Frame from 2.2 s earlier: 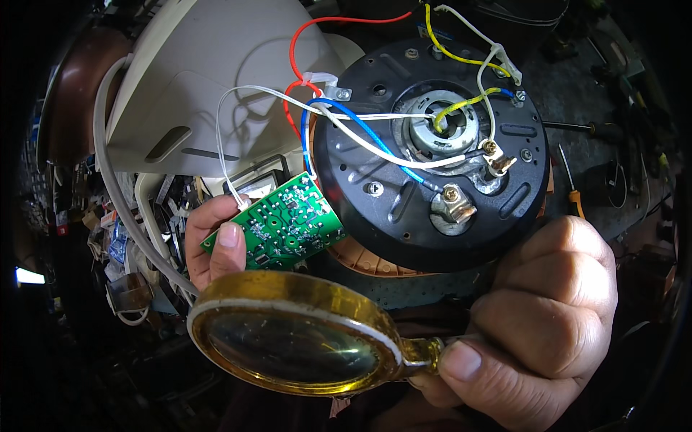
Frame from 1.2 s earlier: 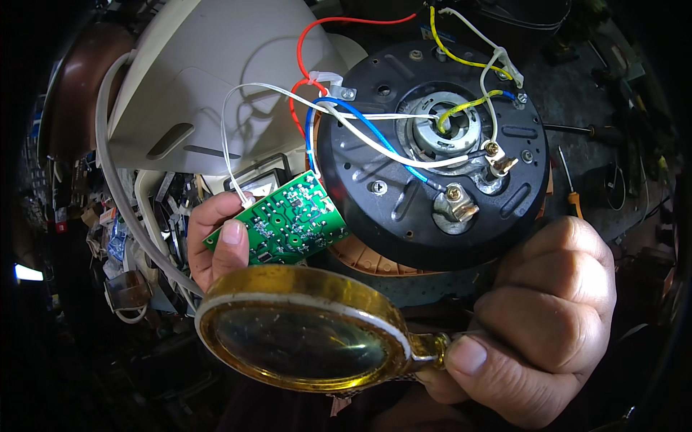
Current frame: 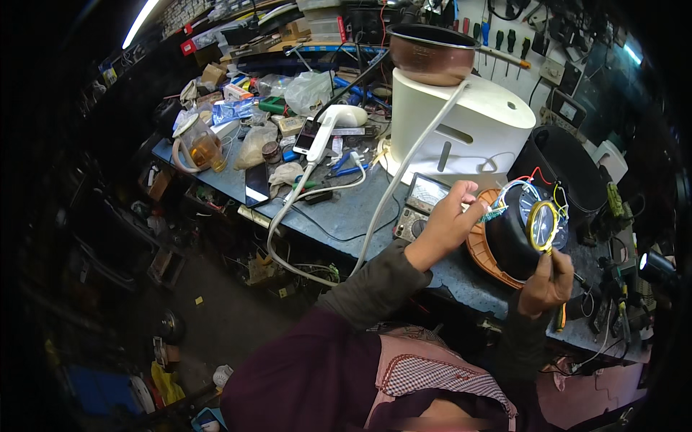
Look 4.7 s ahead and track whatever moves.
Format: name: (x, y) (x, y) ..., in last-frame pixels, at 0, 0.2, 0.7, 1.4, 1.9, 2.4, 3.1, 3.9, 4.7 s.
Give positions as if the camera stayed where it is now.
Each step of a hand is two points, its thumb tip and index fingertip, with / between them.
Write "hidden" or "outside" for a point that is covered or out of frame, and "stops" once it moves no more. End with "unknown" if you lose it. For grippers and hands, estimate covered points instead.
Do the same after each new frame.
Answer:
gold-rimmed magnifying glass: (543, 227) (469, 259) (441, 226) (453, 237) stops
green circuit board: (492, 212) (473, 204) stops
silver handheld loupe: hidden hidden hidden (404, 4) outside (409, 75) (468, 285) (484, 305) (478, 299)
left hand: (481, 205)/(477, 191) (446, 228)/(439, 201) (377, 189)/(380, 173) (391, 1)/(378, 5) outside/(385, 1) (363, 117)/(359, 91) (361, 235)/(368, 224) (350, 215)/(355, 209) (343, 229)/(347, 222)
right hand: (545, 255)/(552, 250) (480, 283)/(484, 277) (445, 261)/(453, 251) (440, 271)/(442, 269) (440, 274)/(442, 273) (441, 271)/(442, 270) (467, 303)/(456, 299) (476, 320)/(468, 319) (470, 314)/(462, 307)

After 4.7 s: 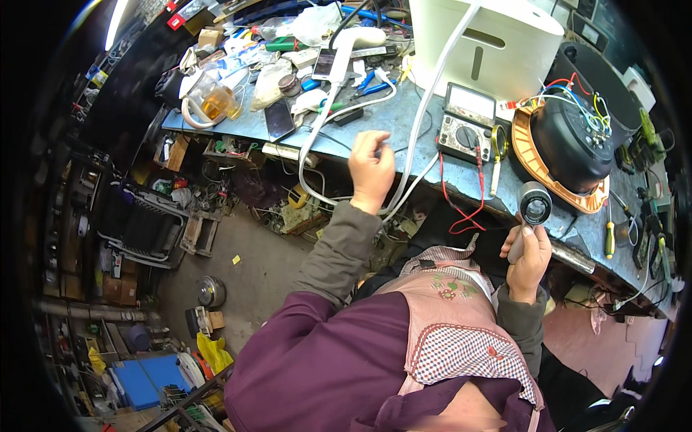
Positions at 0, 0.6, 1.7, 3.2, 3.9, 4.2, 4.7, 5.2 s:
silver handheld loupe: (532, 211) (530, 156) (494, 134) (366, 125) (315, 133) (332, 128) (342, 122) (345, 123)
thin black charging cable: (400, 149) (400, 149) hidden hidden (374, 155) (361, 154) hidden hidden
left hand: (380, 144)/(383, 135) (340, 90)/(327, 86) (372, 95)/(367, 96) (380, 136)/(385, 127) (338, 140)/(335, 130) (347, 147)/(334, 122) (367, 151)/(336, 112) (369, 148)/(339, 112)
right hand: (527, 226)/(518, 220) (522, 171)/(515, 166) (491, 162)/(491, 154) (390, 159)/(391, 134) (378, 124)/(369, 124) (366, 142)/(361, 138) (366, 145)/(362, 142) (366, 144)/(366, 143)

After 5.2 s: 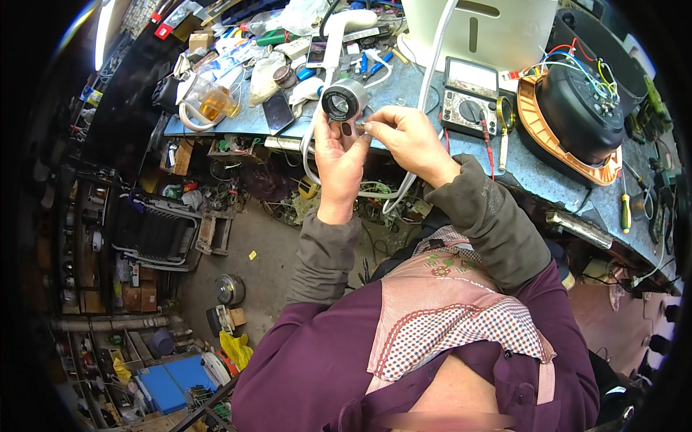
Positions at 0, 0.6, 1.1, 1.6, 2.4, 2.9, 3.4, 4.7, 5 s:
silver handheld loupe: (345, 107) (350, 104) (316, 113) (319, 114) stops
left hand: (372, 130)/(337, 97) (368, 129)/(341, 98) (312, 129)/(318, 110) (318, 129)/(318, 110) (319, 130)/(318, 111) (317, 128)/(319, 111) (319, 127)/(318, 112) (322, 128)/(321, 113) (326, 131)/(322, 113)
right hand: (369, 126)/(369, 125) (377, 125)/(380, 115) (514, 143)/(511, 137) (505, 143)/(502, 138) stops

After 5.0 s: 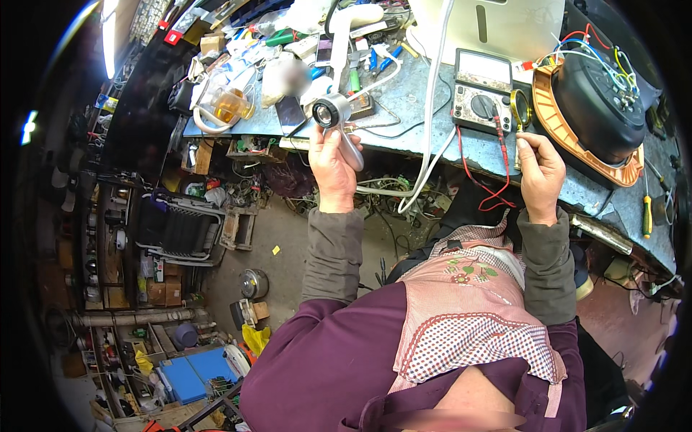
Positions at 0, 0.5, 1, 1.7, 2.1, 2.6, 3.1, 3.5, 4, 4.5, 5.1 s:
silver handheld loupe: (332, 117) (353, 121) (355, 122) (255, 163) (273, 169) (323, 138) (337, 127) (336, 127) (343, 125) (346, 121) (321, 90)
thin black charging cable: (393, 137) hidden hidden (375, 140) (383, 142) (391, 136) (386, 150) hidden hidden hidden (396, 134)
left hand: (335, 132)/(331, 114) (377, 136)/(345, 104) (383, 137)/(353, 106) (301, 159)/(307, 116) (309, 161)/(320, 117) (352, 149)/(343, 122) (362, 149)/(344, 112) (364, 150)/(337, 111) (370, 150)/(344, 108) (371, 147)/(348, 106) (348, 120)/(324, 90)
right hand: (519, 142)/(517, 136) (377, 136)/(384, 132) (381, 134)/(387, 131) (400, 132)/(396, 116) (423, 134)/(419, 112) (437, 130)/(430, 117) (381, 151)/(367, 142) (376, 140)/(373, 138) (379, 136)/(382, 135) (383, 134)/(384, 134) (490, 142)/(490, 131)

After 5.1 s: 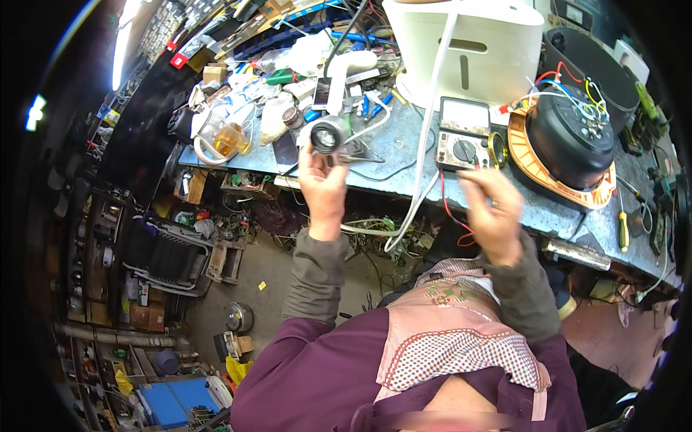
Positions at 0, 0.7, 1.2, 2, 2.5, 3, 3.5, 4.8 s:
silver handheld loupe: (329, 140) (308, 93) (317, 107) (313, 117) (320, 108) (348, 135) stops
left hand: (341, 163)/(321, 134) (294, 111)/(297, 108) (311, 119)/(305, 105) (301, 123)/(303, 119) (302, 129)/(296, 131) (309, 163)/(306, 158) (426, 246)/(424, 242) (474, 243)/(479, 235)
right hand: (467, 183)/(467, 173) (548, 203)/(549, 198) (547, 204)/(548, 199) (542, 198)/(544, 199) (540, 203)/(541, 202) (556, 256)/(560, 256) (604, 209)/(605, 206) (598, 211)/(599, 210)

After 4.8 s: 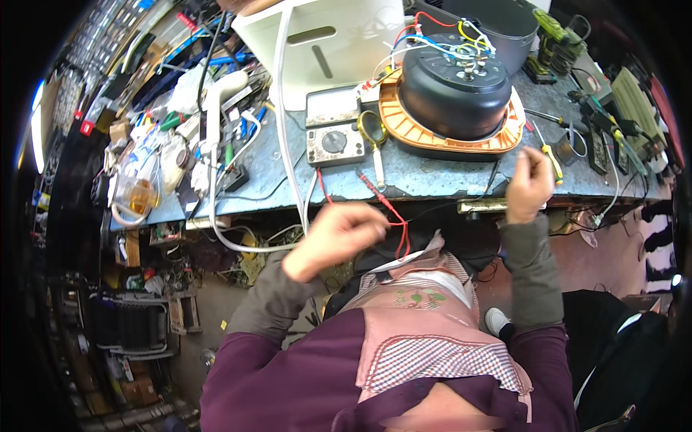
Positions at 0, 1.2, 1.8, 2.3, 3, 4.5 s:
gold-rimmed magnifying glass: (372, 129) (378, 19) (424, 70) (402, 70) (409, 66) (370, 60)
green circuit board: (375, 83) (372, 61) (398, 64) (396, 66) (392, 51) (355, 39)
left hand: (375, 230)/(380, 220) (357, 55)/(351, 35) (392, 80)/(360, 66) (365, 74)/(353, 74) (372, 61)/(348, 60) (306, 52)/(315, 47)
right hand: (513, 153)/(513, 151) (440, 12)/outside (465, 43)/(459, 14) (461, 53)/(454, 24) (459, 49)/(450, 21) (430, 33)/(426, 15)

